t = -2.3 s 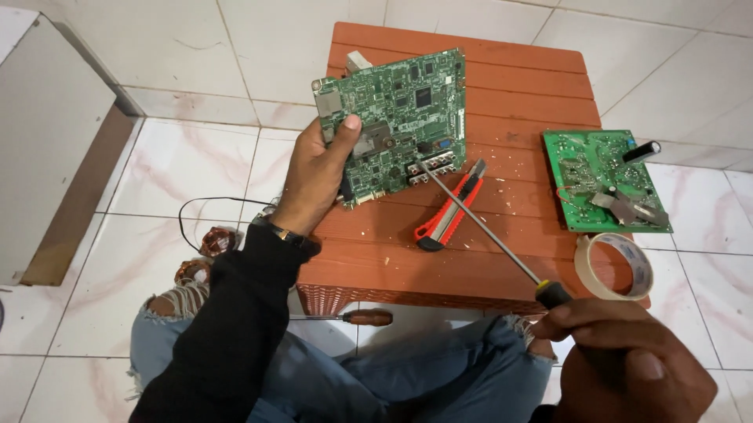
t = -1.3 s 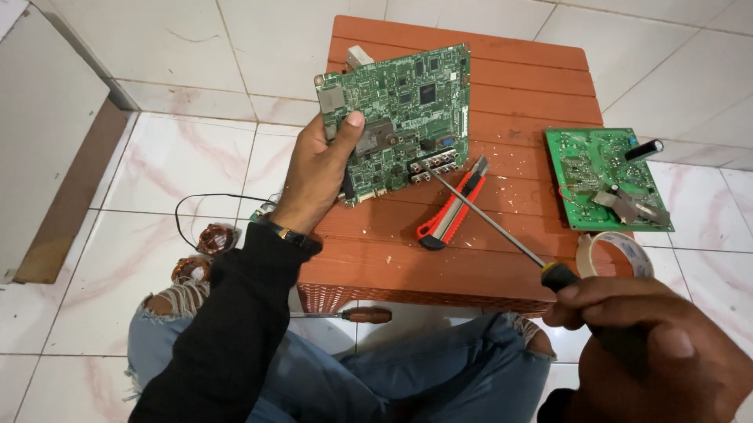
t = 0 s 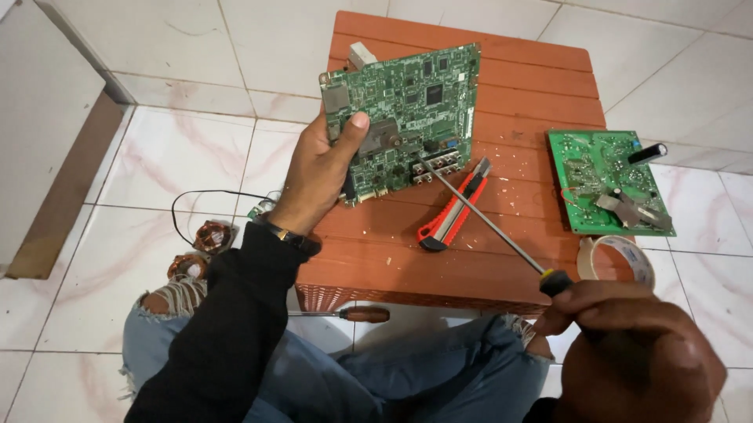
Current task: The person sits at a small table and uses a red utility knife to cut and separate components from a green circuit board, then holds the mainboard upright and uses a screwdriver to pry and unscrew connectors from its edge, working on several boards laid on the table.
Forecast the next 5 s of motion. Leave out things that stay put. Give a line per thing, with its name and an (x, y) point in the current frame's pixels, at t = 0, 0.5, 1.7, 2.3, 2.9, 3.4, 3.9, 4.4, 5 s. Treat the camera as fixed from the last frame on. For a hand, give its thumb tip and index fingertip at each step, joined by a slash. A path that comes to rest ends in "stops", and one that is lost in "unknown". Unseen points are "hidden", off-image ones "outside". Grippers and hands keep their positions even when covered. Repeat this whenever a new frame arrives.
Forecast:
long screwdriver with black and yellow handle: (527, 260) (524, 265) (529, 258) (527, 264) (535, 234) (534, 248) (541, 251) (649, 330) (648, 290)
left hand: (360, 120)/(372, 118) (359, 119)/(365, 132) (362, 122)/(365, 137) (363, 121)/(365, 138) (360, 120)/(367, 129) (359, 119)/(365, 130) (358, 117)/(366, 127) (358, 112)/(358, 126) (377, 129)/(372, 120)
right hand: (679, 338)/(601, 334) (654, 339)/(586, 335) (681, 330)/(595, 326) (653, 329)/(588, 330) (615, 318)/(614, 286) (679, 310)/(606, 311) (698, 321)/(610, 309) outside (609, 247)/(604, 255)

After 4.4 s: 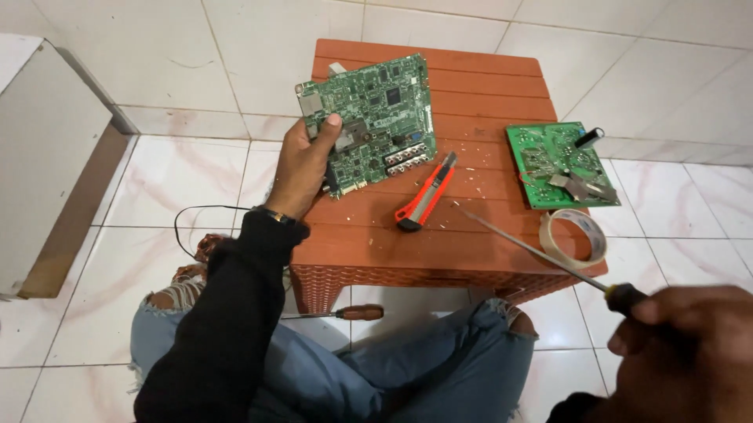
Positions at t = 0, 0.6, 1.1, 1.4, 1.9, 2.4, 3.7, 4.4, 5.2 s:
green mainboard with metal heatsink: (368, 122) (374, 131) (382, 134) (380, 136) (374, 125) (375, 122) (372, 124) stops
long screwdriver with black and yellow handle: (584, 278) (560, 232) (561, 252) (583, 240) (538, 124) (515, 87) (513, 126) (509, 110) (508, 130)
left hand: (334, 121)/(337, 134) (349, 132)/(347, 128) (363, 130)/(355, 132) (353, 138)/(353, 136) (347, 132)/(349, 135) (345, 130)/(352, 130) (344, 133)/(346, 134) stops
right hand: (697, 306)/(686, 322) (527, 201)/(527, 209) (537, 224)/(528, 259) (562, 200)/(546, 233) (544, 72)/(511, 125) (536, 41)/(500, 103) (480, 144)/(500, 134) (516, 74)/(511, 83) (390, 135)/(406, 158)

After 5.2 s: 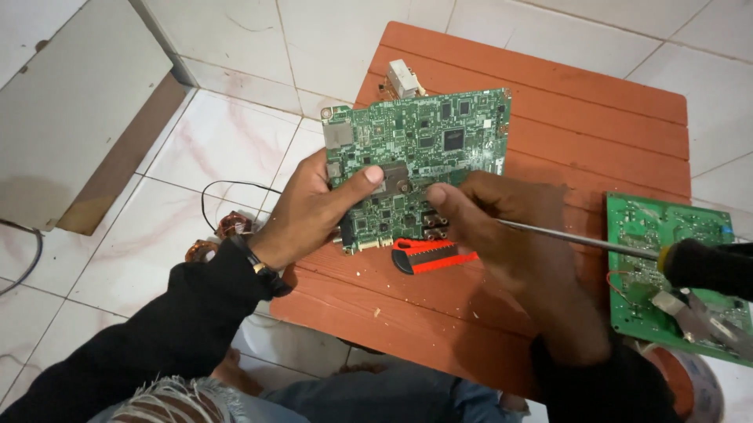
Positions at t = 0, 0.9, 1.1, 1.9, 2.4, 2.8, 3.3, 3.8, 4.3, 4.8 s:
long screwdriver with black and yellow handle: (627, 250) (674, 226) (664, 228) (641, 243) (654, 242) (642, 257) (677, 240) (674, 207) (659, 189) (719, 242)
left hand: (371, 176)/(378, 166) (372, 177)/(375, 172) (373, 178)/(377, 169) (371, 180)/(375, 173) (371, 169)/(372, 171) (347, 144)/(372, 166) (350, 164)/(385, 158) (369, 196)/(377, 177) (371, 204)/(381, 183) (371, 204)/(379, 182)
right hand: (437, 197)/(452, 232) (473, 169)/(458, 212) (466, 173)/(456, 214) (445, 190)/(454, 222) (461, 166)/(450, 208) (453, 174)/(443, 216) (483, 161)/(461, 210) (474, 148)/(455, 197) (463, 153)/(449, 206) (506, 153)/(473, 206)

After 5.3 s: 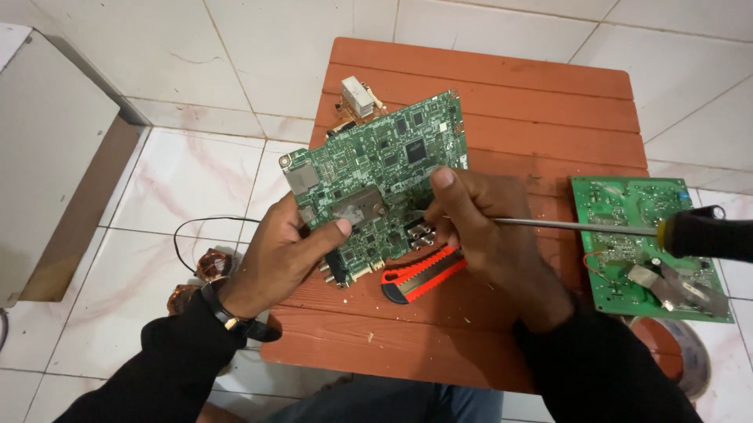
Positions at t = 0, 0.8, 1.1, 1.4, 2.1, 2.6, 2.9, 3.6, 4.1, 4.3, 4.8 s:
long screwdriver with black and yellow handle: (624, 229) (611, 231) (611, 208) (605, 195) (621, 171) (625, 221) (615, 231) (629, 168) (636, 196) (634, 198) (601, 227)
right hand: (444, 171)/(430, 226) (433, 174)/(422, 231) (435, 165)/(425, 220) (429, 163)/(423, 219) (439, 156)/(432, 214) (442, 160)/(423, 216) (440, 164)/(420, 217) (443, 150)/(430, 209) (445, 158)/(441, 211) (444, 159)/(439, 214) (431, 174)/(426, 216)

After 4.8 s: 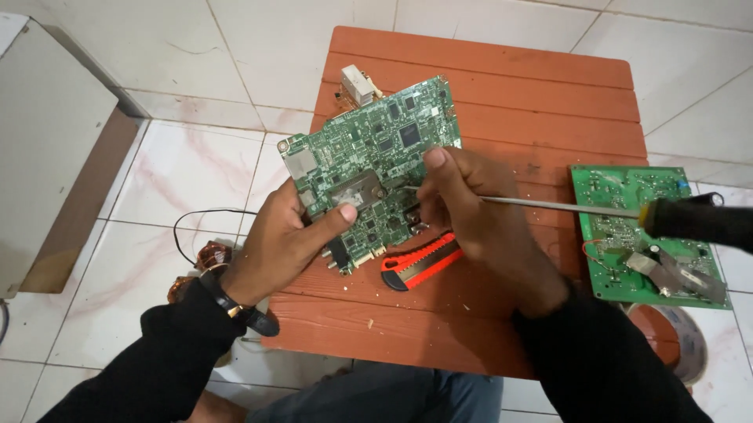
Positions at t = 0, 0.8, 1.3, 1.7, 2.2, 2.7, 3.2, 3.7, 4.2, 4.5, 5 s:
long screwdriver with black and yellow handle: (606, 210) (590, 246) (589, 246) (569, 285) (588, 246) (544, 303) (585, 256) (543, 305) (588, 269) (595, 255) (593, 228)
right hand: (435, 158)/(429, 202) (426, 167)/(420, 218) (426, 169)/(419, 213) (418, 180)/(420, 216) (426, 170)/(417, 220) (401, 193)/(420, 225) (420, 171)/(417, 222) (403, 194)/(410, 226) (429, 170)/(421, 220) (429, 167)/(423, 223) (419, 161)/(416, 216)

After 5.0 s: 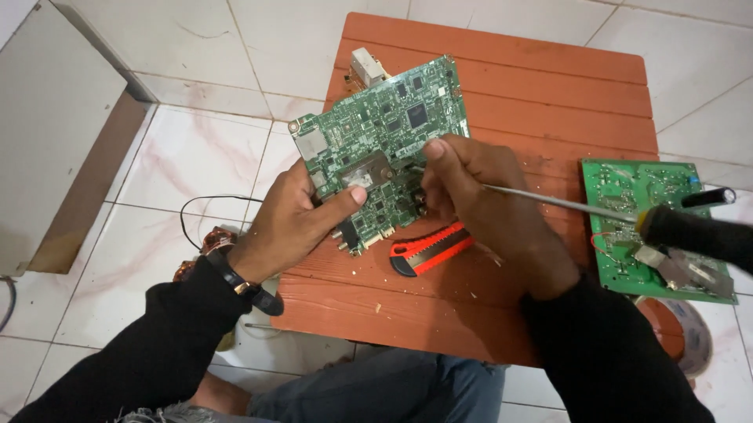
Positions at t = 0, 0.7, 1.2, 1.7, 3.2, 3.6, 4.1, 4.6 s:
long screwdriver with black and yellow handle: (606, 213) (575, 251) (590, 243) (612, 236) (610, 234) (610, 231) (607, 231) (631, 182)
right hand: (432, 142)/(427, 198) (430, 156)/(421, 201) (436, 153)/(424, 200) (448, 146)/(435, 200) (445, 145)/(435, 204) (445, 146)/(431, 202) (443, 148)/(426, 199) (447, 124)/(431, 180)

